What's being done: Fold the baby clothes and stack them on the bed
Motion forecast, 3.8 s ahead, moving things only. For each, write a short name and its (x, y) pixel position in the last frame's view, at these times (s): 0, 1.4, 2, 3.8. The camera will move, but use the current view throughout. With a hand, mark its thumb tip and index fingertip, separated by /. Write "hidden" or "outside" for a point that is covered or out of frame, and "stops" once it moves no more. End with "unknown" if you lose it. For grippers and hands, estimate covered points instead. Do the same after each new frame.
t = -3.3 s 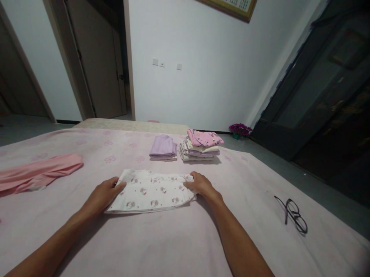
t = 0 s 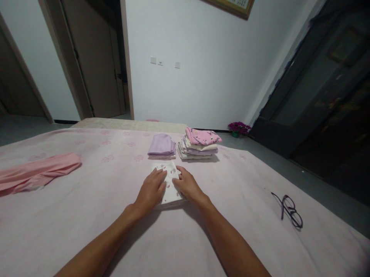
left hand: (164, 182)/(166, 173) (185, 205)/(180, 183) (189, 219)/(193, 197) (127, 188)/(133, 189)

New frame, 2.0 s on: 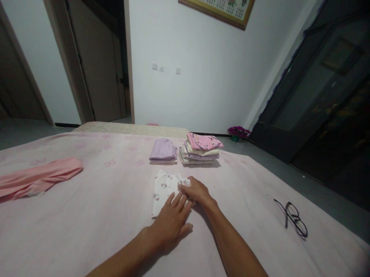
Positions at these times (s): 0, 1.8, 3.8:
white patterned baby garment: (168, 190) hidden (163, 148)
pink baby pants with daisies: (34, 178) (34, 178) outside
left hand: (192, 227)/(195, 204) (129, 195)/(135, 195) (42, 166)/(41, 173)

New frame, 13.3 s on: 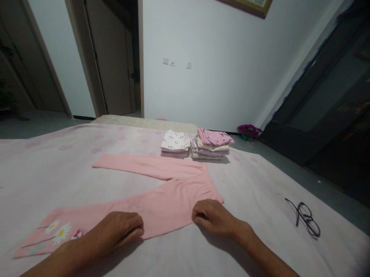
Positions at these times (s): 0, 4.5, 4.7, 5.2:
pink baby pants with daisies: (162, 199) (142, 194) (142, 194) (131, 195)
left hand: (141, 230)/(136, 239) (97, 175)/(97, 171) (138, 171)/(139, 171) (165, 172)/(163, 174)
right hand: (197, 216)/(195, 219) (205, 174)/(203, 170) (189, 173)/(187, 171) (189, 178)/(185, 177)

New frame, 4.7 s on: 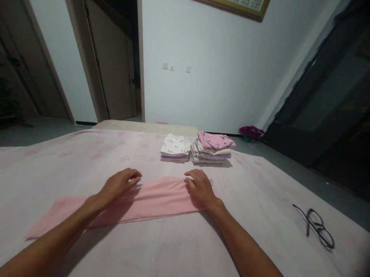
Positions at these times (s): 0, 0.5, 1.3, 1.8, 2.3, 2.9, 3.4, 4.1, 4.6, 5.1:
pink baby pants with daisies: (142, 202) (130, 203) (132, 202) (132, 200) (125, 201) (135, 210) (137, 211) (129, 205) stops
left hand: (137, 178)/(138, 177) (165, 178)/(163, 180) (170, 178)/(167, 185) (166, 171)/(163, 175) (169, 186)/(170, 187) (165, 183)/(169, 184) (167, 183)/(169, 182) (162, 213)/(172, 199) (126, 233)/(139, 209) unknown
right hand: (190, 179)/(187, 177) (189, 184)/(185, 183) (189, 186)/(183, 183) (189, 185)/(193, 175) (189, 186)/(191, 174) (168, 213)/(171, 216) (169, 219)/(171, 222) (194, 187)/(193, 185) (186, 192)/(187, 180) (185, 192)/(187, 180)

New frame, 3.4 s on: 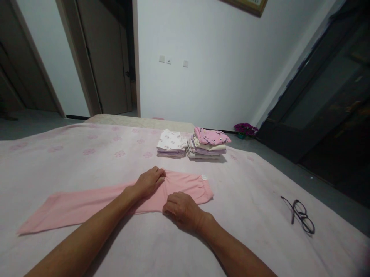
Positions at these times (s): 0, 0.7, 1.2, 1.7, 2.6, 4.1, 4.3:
pink baby pants with daisies: (134, 205) (126, 199) (126, 199) (126, 199) (129, 200) (131, 198) (131, 198)
left hand: (164, 178)/(165, 178) (158, 207)/(169, 193) (122, 227)/(136, 204) unknown
right hand: (166, 212)/(168, 215) (191, 181)/(189, 180) (182, 187)/(184, 175) (181, 187)/(183, 175) (121, 185)/(126, 182) (163, 190)/(166, 175) (181, 182)/(185, 171)

